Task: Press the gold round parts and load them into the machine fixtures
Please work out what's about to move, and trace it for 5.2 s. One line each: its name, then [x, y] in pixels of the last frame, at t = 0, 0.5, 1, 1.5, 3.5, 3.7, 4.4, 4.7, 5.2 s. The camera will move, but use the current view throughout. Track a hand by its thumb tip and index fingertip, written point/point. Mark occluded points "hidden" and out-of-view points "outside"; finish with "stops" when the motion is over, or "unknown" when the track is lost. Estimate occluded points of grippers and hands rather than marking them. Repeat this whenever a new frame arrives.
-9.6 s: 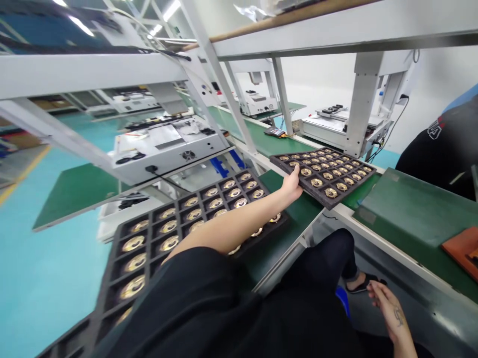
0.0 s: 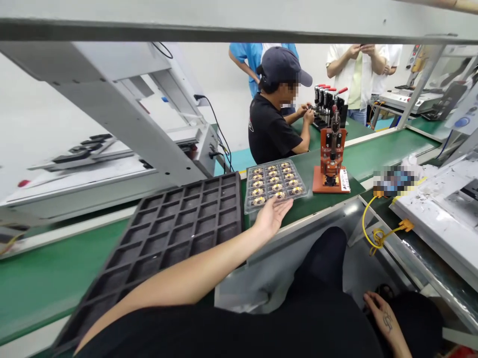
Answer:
clear plastic tray of gold parts: [273, 183] [275, 184] [284, 182] stops
gold round watch case: [297, 190] [298, 196] [296, 195] [429, 240] outside hidden hidden hidden hidden
gold round watch case: [279, 195] hidden hidden hidden hidden hidden [279, 204] [284, 192] [441, 242]
left hand: [278, 199]/[279, 197] [297, 204]/[290, 200] [301, 200]/[296, 196] [426, 238]/[429, 245] [408, 219]/[417, 209] [368, 188]/[367, 181] [282, 206]/[271, 205] [291, 196]/[287, 197] [439, 240]/[438, 245]
right hand: [365, 294]/[364, 298] [365, 295]/[364, 296] [366, 281]/[364, 278] [417, 247]/[426, 227] outside unknown

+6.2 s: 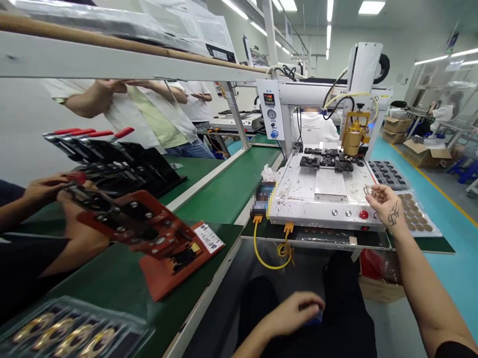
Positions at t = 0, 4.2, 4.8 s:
gold round watch case: [369, 191] [371, 181] [371, 178]
right hand: [364, 197]/[370, 189] [369, 186]/[375, 180] [371, 182]/[376, 176]

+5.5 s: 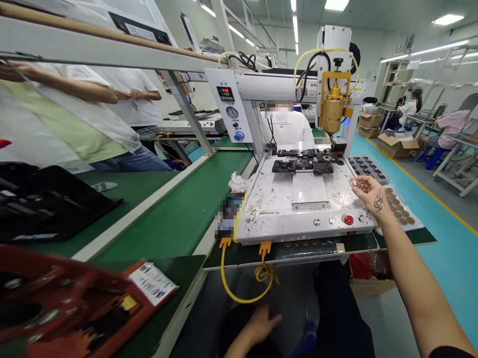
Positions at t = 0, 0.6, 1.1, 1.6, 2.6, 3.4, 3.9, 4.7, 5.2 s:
gold round watch case: hidden [333, 166] [333, 170] [312, 150] [297, 237] [312, 270] [309, 273] [307, 263] [304, 274]
gold round watch case: [354, 182] [368, 179] [375, 171] [334, 169] [323, 164] stops
small brown disc: hidden hidden hidden hidden hidden hidden hidden [334, 253] [326, 268]
left hand: [281, 320]/[275, 311] [335, 167]/[331, 165] [336, 174]/[331, 168] [317, 156]/[313, 151] [301, 246]/[299, 229] [314, 278]/[317, 266] [310, 286]/[313, 274] [313, 272]/[309, 255] [301, 271]/[306, 261]
right hand: [351, 187]/[355, 180] [360, 184]/[364, 176] [364, 178]/[368, 171] [332, 173]/[333, 169] [362, 191]/[362, 188] [320, 252]/[313, 246] [322, 272]/[317, 270] [334, 252]/[335, 248] [327, 263]/[330, 266]

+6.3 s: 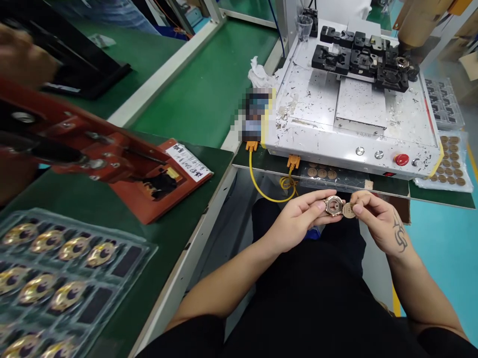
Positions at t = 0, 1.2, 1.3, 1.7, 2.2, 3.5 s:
gold round watch case: [334, 206] [335, 203] [335, 204] [331, 198] [322, 201] [161, 174]
small brown disc: [348, 210] [337, 202] [337, 203] [331, 197] [323, 200] [161, 174]
left hand: [330, 203]/[337, 193] [337, 213]/[340, 197] [336, 213]/[337, 195] [334, 207]/[330, 201] [325, 206]/[322, 206] unknown
right hand: [352, 206]/[355, 215] [339, 206]/[346, 213] [337, 207]/[342, 203] [335, 198]/[334, 198] [322, 211]/[321, 191] [164, 184]/[150, 177]

